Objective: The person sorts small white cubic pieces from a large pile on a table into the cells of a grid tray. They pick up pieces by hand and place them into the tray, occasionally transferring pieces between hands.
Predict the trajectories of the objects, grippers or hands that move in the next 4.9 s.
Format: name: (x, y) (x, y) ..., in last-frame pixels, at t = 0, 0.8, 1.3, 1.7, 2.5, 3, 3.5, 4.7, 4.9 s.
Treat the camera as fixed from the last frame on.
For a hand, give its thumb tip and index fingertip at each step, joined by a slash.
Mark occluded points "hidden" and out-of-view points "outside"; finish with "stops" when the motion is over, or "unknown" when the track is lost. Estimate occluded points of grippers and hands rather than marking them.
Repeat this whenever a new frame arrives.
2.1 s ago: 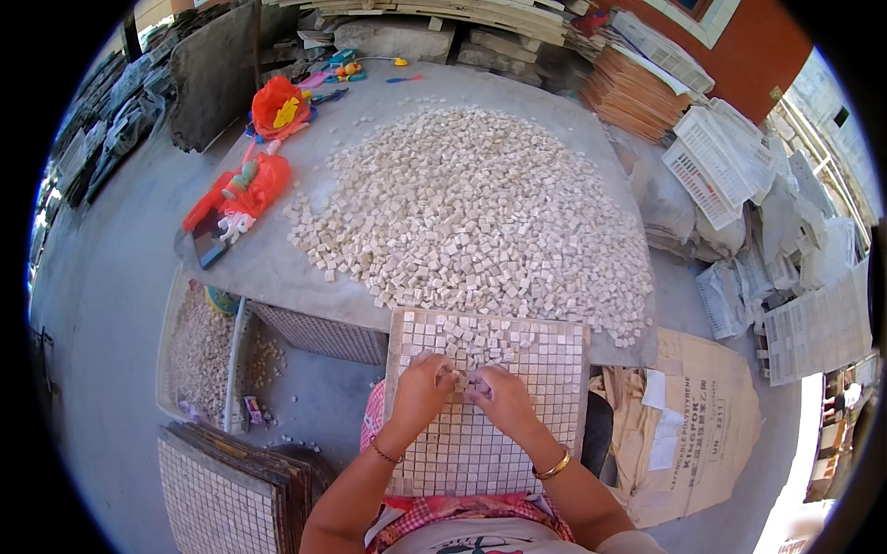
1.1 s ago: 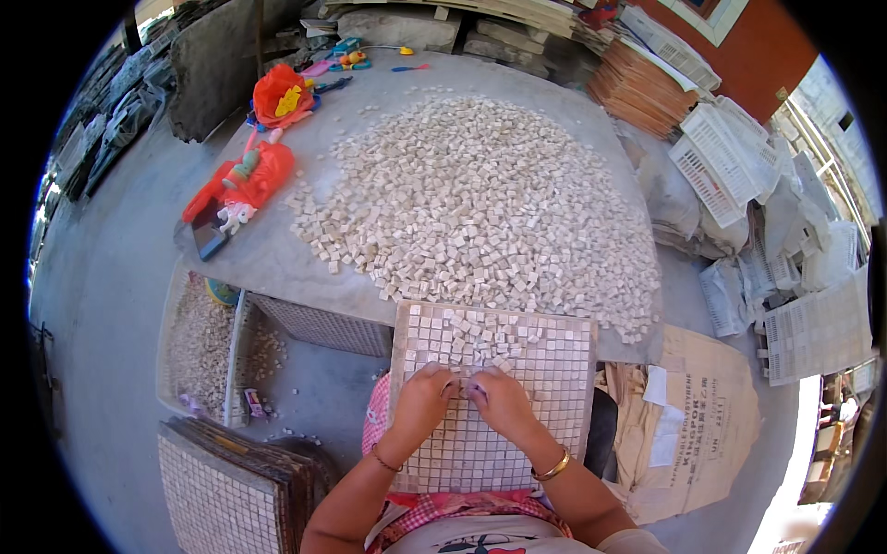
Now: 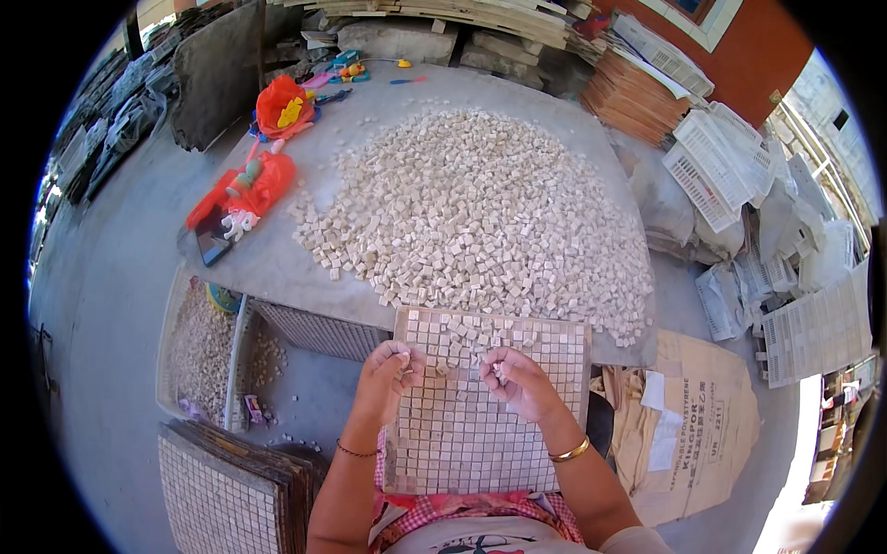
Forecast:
handful of small white cubes: (403, 361) (446, 367) (436, 373) (428, 370) (430, 372) (392, 395) (422, 412) hidden hidden
small bunch of white cubes: (499, 371) (485, 363) (472, 364) (478, 367) (482, 365) (455, 375) (459, 376) (478, 374) (474, 377)
left hand: (410, 353)/(411, 349) (443, 367)/(443, 364) (448, 377)/(435, 372) (434, 373)/(426, 373) (433, 372)/(431, 372) (402, 389)/(408, 396) (432, 410)/(433, 407) (432, 396)/(431, 389) (439, 396)/(440, 385)
right hand: (493, 368)/(487, 371) (467, 367)/(466, 360) (465, 362)/(464, 362) (465, 367)/(462, 362) (476, 360)/(470, 359) (446, 376)/(447, 371) (449, 378)/(449, 369) (461, 379)/(466, 368) (461, 382)/(464, 370)

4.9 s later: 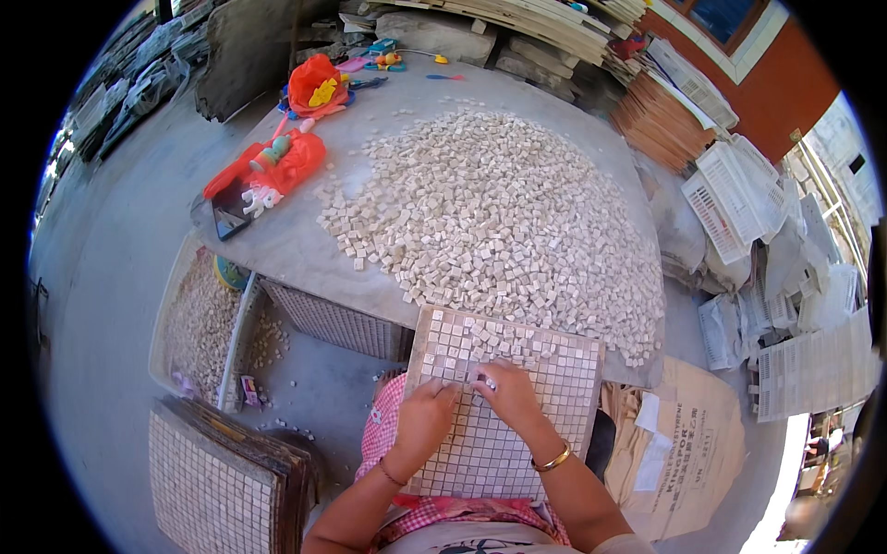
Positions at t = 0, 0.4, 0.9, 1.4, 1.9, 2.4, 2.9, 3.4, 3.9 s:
small bunch of white cubes: (488, 382) (505, 396) (507, 419) (461, 455) hidden hidden hidden hidden hidden
left hand: (451, 399)/(454, 388) (446, 400)/(453, 387) (442, 392)/(447, 383) (435, 424)/(456, 432) (439, 440)/(457, 446) (440, 436)/(457, 442) (444, 433)/(464, 433) (439, 437)/(458, 441) (437, 432)/(452, 433)
right hand: (474, 386)/(478, 375) (487, 396)/(489, 382) (491, 421)/(491, 408) (468, 446)/(463, 439) (465, 386)/(469, 384) (471, 390)/(471, 381) (484, 378)/(489, 365) (482, 359)/(482, 356) (468, 364)/(473, 363)

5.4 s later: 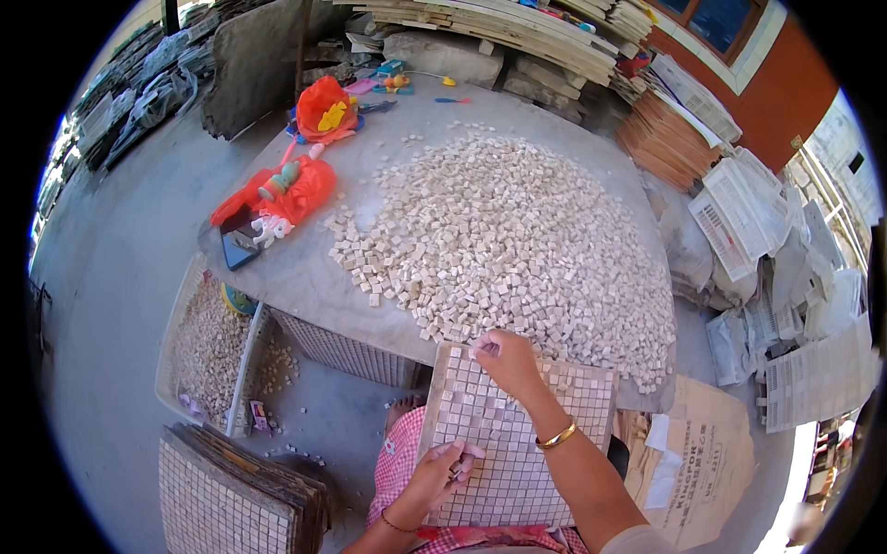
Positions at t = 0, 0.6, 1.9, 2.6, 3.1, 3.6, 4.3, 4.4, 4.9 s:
left hand: (459, 442)/(480, 454) (463, 448)/(481, 460) (450, 438)/(461, 448) (456, 444)/(468, 453) (454, 444)/(466, 452) (449, 442)/(463, 451) (458, 450)/(469, 470) (457, 448)/(470, 465) (456, 450)/(470, 462)
right hand: (478, 353)/(479, 350) (490, 359)/(495, 359) (471, 394)/(473, 388) (478, 394)/(478, 383) (486, 402)/(486, 387) (482, 408)/(482, 403) (505, 375)/(505, 366) (503, 376)/(503, 371) (478, 394)/(480, 387)

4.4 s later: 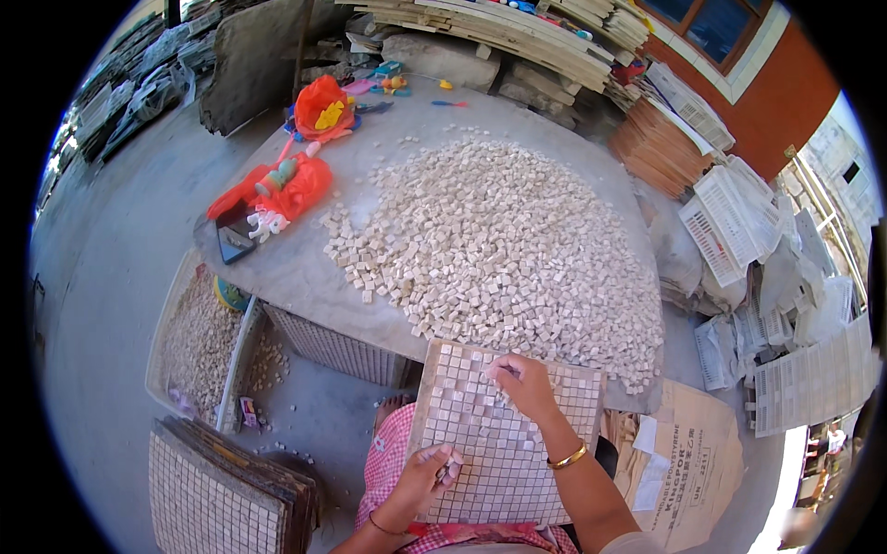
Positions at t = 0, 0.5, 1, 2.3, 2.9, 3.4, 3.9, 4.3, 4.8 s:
handful of small white cubes: (446, 470) (447, 468) (443, 470) (462, 438) (493, 452) (509, 459) (518, 461) (521, 464) (384, 450)
small white cube: hidden hidden hidden (486, 431) (517, 446) (533, 455) (541, 456) (544, 456) (577, 444)
left hand: (446, 445)/(459, 461) (445, 446)/(459, 459) (442, 446)/(457, 454) (479, 430)/(476, 442) (513, 449)/(508, 452) (525, 457)/(524, 460) (538, 457)/(539, 465) (539, 459)/(540, 467) (329, 408)/(333, 415)
right hand: (492, 374)/(492, 370) (468, 391)/(469, 385) (491, 369)/(491, 364) (493, 433)/(488, 426) (523, 452)/(524, 443) (541, 459)/(544, 451) (546, 460)/(543, 453) (551, 459)/(546, 453) (583, 446)/(576, 443)

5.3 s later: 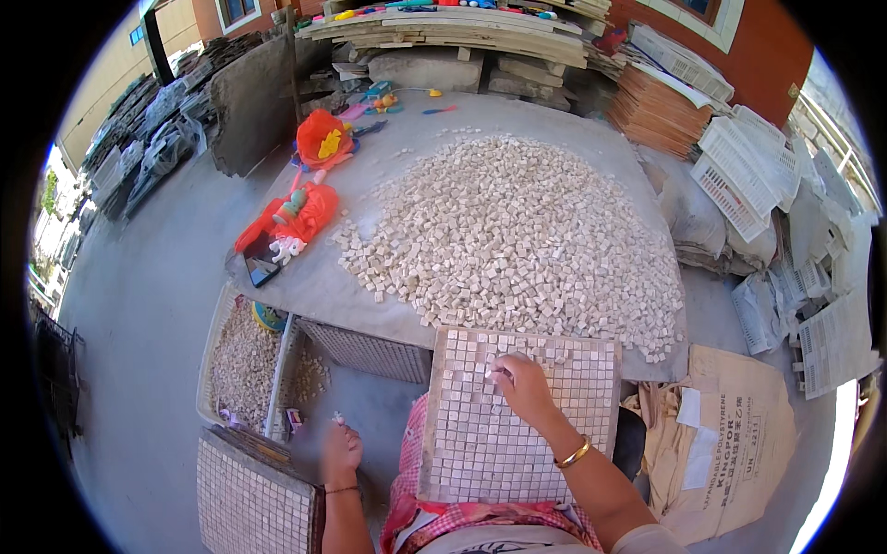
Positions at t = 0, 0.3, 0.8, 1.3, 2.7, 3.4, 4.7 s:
handful of small white cubes: (344, 432) (364, 442) (367, 439) (376, 433) (440, 423) (457, 416) (474, 437)
left hand: (335, 421)/(340, 423) (355, 424)/(358, 427) (357, 423)/(368, 422) (370, 420)/(376, 416) (446, 403)/(453, 412) (456, 398)/(470, 405) (476, 414)/(488, 425)
right hand: (495, 374)/(496, 370) (484, 354)/(486, 354) (498, 358)/(501, 357) (502, 359)/(503, 356) (494, 378)/(493, 378) (490, 368)/(487, 358) (508, 353)/(513, 347)

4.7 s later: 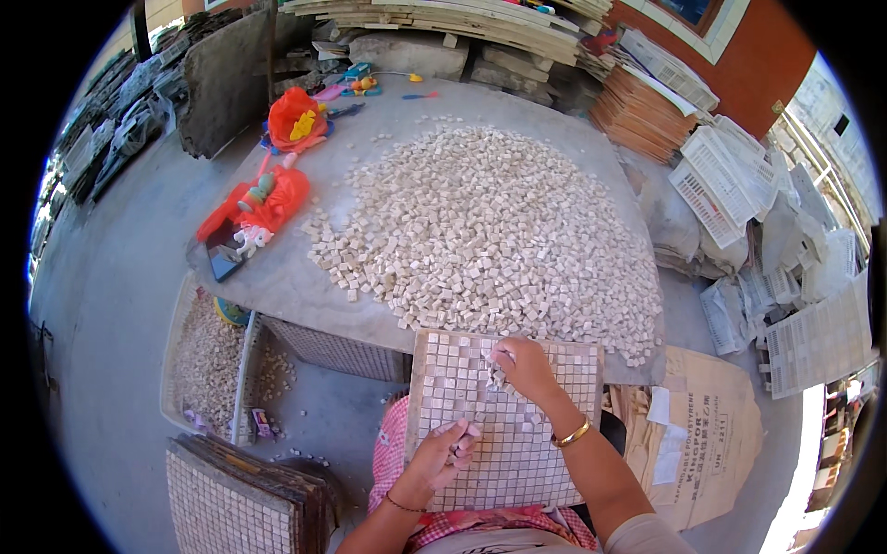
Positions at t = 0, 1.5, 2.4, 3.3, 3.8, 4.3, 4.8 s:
handful of small white cubes: (460, 445) (453, 448) (444, 450) (443, 450) (444, 453) (454, 456) (461, 461)
left hand: (462, 420)/(474, 432) (454, 423)/(466, 436) (442, 425)/(454, 437) (438, 422)/(455, 427) (437, 428)/(455, 428) (453, 432)/(468, 433) (463, 446)/(473, 449)
right hand: (493, 356)/(497, 350) (486, 355)/(490, 349) (481, 367)/(490, 365) (479, 388)/(483, 377) (477, 378)/(480, 369) (479, 421)/(483, 402) (496, 417)/(495, 400)

